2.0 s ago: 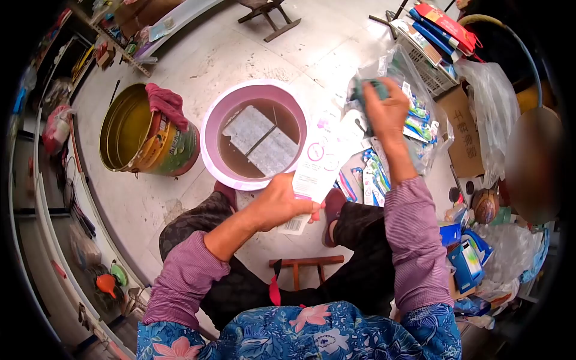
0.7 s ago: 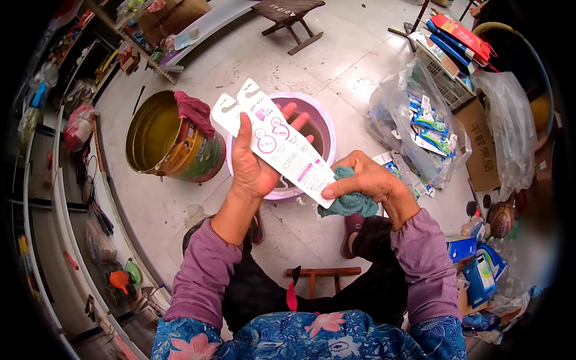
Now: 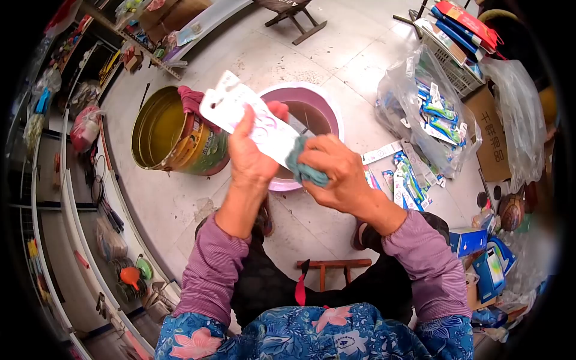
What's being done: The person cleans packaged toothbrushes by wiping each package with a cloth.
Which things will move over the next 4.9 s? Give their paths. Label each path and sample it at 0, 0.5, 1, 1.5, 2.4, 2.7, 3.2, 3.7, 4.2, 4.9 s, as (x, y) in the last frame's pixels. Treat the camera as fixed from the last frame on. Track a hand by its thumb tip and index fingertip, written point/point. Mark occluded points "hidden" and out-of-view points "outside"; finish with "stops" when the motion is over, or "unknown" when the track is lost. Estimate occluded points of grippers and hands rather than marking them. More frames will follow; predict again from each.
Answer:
teal cloth: (304, 164) (348, 194) (406, 163) (433, 158) hidden hidden (412, 189) (404, 187) (380, 185) (407, 200)
pair of white-backed toothbrush packs: (256, 126) (286, 147) (402, 119) (438, 114) stops
single toothbrush pack: hidden hidden hidden (407, 193) (397, 190) (399, 184) (410, 160) (403, 155) (332, 147) (342, 155)
single toothbrush pack: hidden hidden hidden hidden hidden hidden hidden hidden (414, 160) (405, 175)
left hand: (246, 107)/(263, 102) (288, 111)/(306, 114) (298, 119)/(323, 125) (314, 127)/(330, 132) (334, 153)/(338, 159) (338, 156)/(341, 161) (342, 156)/(343, 164) (347, 167)/(344, 166) (349, 170)/(348, 172) (356, 175)/(354, 182)
right hand: (306, 175)/(307, 162) (318, 196)/(316, 173) (403, 131)/(392, 131) (437, 138)/(432, 143) (396, 210)/(402, 204) (403, 200)/(406, 196) (417, 175)/(419, 173) (401, 174)/(403, 173) (376, 174)/(371, 170) (410, 189)/(415, 183)

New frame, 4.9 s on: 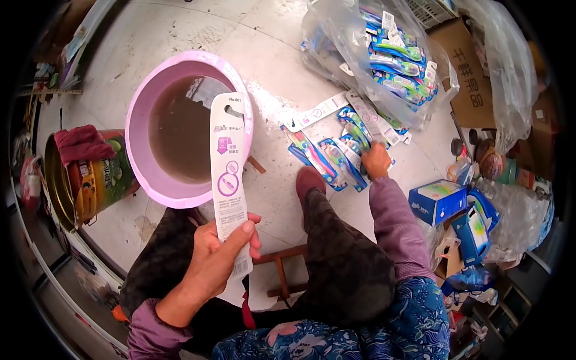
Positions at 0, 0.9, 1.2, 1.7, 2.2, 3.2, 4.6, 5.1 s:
teal cloth: (364, 168) (313, 193) (198, 242) (161, 235) (128, 335) (251, 293) (307, 232) (228, 354)
single toothbrush pack: (229, 183) (75, 314) (66, 293) (108, 287) (108, 250) (123, 279) hidden (185, 261)
single toothbrush pack: (357, 133) (186, 213) (159, 223) (217, 258) (217, 254) (180, 205) hidden (214, 217)
left hand: (252, 224)/(259, 221) (135, 294)/(172, 250) (163, 306)/(160, 248) (222, 308)/(221, 272) (225, 293)/(227, 248) (215, 305)/(219, 253) (231, 286)/(214, 245) (214, 273)/(222, 231)
right hand: (366, 153)/(372, 144) (181, 254)/(120, 270) (187, 206)/(134, 180) (155, 214)/(118, 204) (159, 340)/(140, 353) (174, 264)/(171, 234) (251, 265)/(243, 255) (188, 341)/(129, 344)

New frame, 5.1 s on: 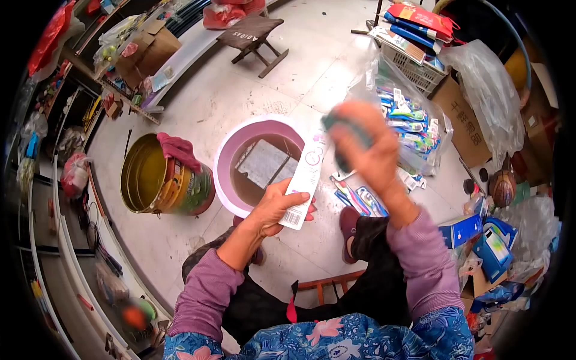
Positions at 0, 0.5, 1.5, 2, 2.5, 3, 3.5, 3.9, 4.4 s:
teal cloth: (345, 137) (293, 194) (356, 130) (336, 131) (364, 125) (303, 136) (287, 188) (354, 113) (352, 118)
single toothbrush pack: (308, 169) (325, 142) (318, 150) (308, 162) (286, 158) (314, 184) (311, 171) (287, 161) (306, 177)
single toothbrush pack: (313, 171) (331, 144) (298, 149) (298, 152) (276, 145) (309, 184) (306, 171) (299, 154) (317, 179)
left hand: (309, 196)/(312, 185) (307, 198)/(308, 188) (303, 197)/(297, 183) (306, 200)/(308, 188) (290, 187)/(290, 177) (312, 204)/(321, 200) (300, 193)/(312, 196) (275, 174)/(305, 177) (291, 188)/(312, 196)
right hand: (338, 132)/(339, 114) (294, 187)/(294, 180) (352, 108)/(354, 107) (319, 137)/(327, 110) (375, 106)/(376, 98) (302, 136)/(306, 123) (288, 184)/(282, 167) (351, 109)/(356, 101) (348, 109)/(353, 98)

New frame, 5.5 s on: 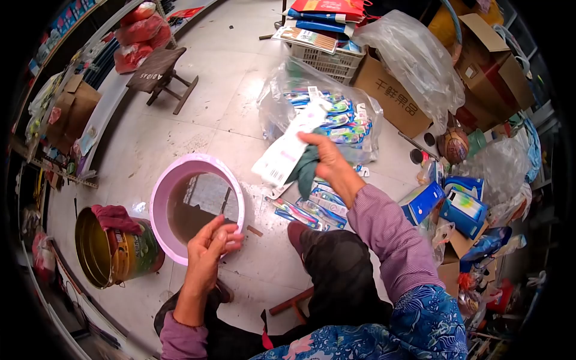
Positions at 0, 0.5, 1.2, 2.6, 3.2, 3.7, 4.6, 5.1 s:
teal cloth: (306, 166) (314, 171) (238, 233) (242, 235) (247, 234) (246, 237) (250, 237) (241, 235)
single toothbrush pack: (290, 147) (328, 113) (328, 113) (328, 113) (328, 113) hidden hidden hidden
single toothbrush pack: (284, 148) (332, 119) (332, 119) hidden hidden hidden hidden hidden
pair of toothbrush packs, pink and green: hidden hidden (325, 171) (325, 171) (325, 171) (325, 171) (329, 190) (302, 169)
clear plastic bag of toothbrush packs: (322, 112) (322, 112) (322, 112) (312, 114) (312, 109) (307, 126) stops
left hand: (223, 231)/(223, 217) (246, 235)/(238, 218) (250, 246)/(249, 241) (254, 253)/(252, 247) (259, 253)/(257, 247) (259, 259)/(256, 251) (263, 251)/(260, 249) (252, 232)/(255, 232)
right hand: (300, 134)/(294, 133) (309, 152)/(310, 156) (321, 155)/(330, 132) (315, 104)/(332, 100) (275, 115)/(269, 114) (337, 158)/(337, 153) (335, 186)/(336, 183) (311, 180)/(307, 177)

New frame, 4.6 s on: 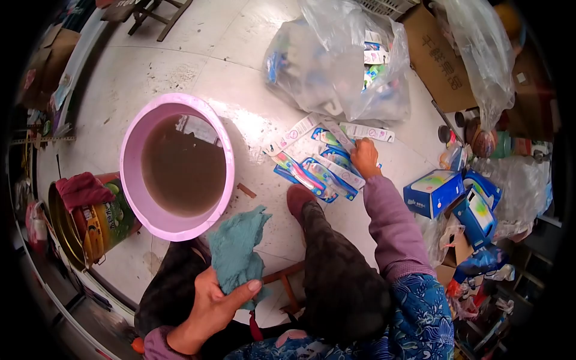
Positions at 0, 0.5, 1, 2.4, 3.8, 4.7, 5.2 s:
teal cloth: (238, 254) (224, 259) (171, 299) (188, 222) (225, 275) (146, 214) (143, 291)
pair of toothbrush packs, pink and green: (347, 155) (341, 163) (109, 299) (110, 252) (142, 242) (165, 282) (163, 261)
left hand: (257, 282)/(253, 272) (240, 264)/(245, 251) (156, 311)/(193, 266) (158, 275)/(157, 238) (201, 283)/(204, 245) (222, 316)/(227, 295) (217, 310)/(220, 282)
right hand: (355, 150)/(356, 146) (345, 173)/(338, 166) (149, 281)/(143, 259) (184, 230)/(181, 202) (180, 240)/(186, 220) (157, 220)/(135, 212) (162, 299)/(138, 297)

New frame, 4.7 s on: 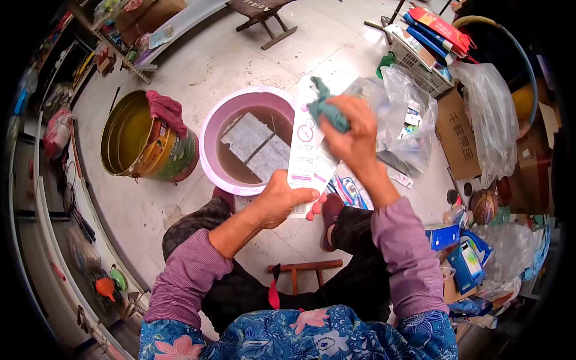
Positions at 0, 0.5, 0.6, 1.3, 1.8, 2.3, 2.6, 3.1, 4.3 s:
teal cloth: (328, 110) (326, 126) (284, 177) (389, 92) (346, 161) (330, 167) (357, 139) (319, 134) (351, 131)
pair of toothbrush packs, pink and green: (311, 146) (318, 134) (331, 127) (327, 143) (321, 132) (318, 134) (300, 127) (315, 159) (323, 174)
left hand: (318, 194)/(323, 185) (315, 190)/(320, 177) (314, 197)/(317, 179) (313, 197)/(317, 192) (315, 180)/(319, 171) (326, 186)/(310, 155) (309, 175)/(316, 154) (323, 201)/(329, 181) (315, 219)/(329, 203)
right hand: (325, 117)/(329, 105) (320, 143)/(325, 125) (290, 196)/(282, 184) (389, 97)/(398, 84) (332, 140)/(332, 143) (319, 149)/(327, 155) (369, 113)/(370, 108) (313, 138)/(316, 125) (347, 111)/(349, 103)

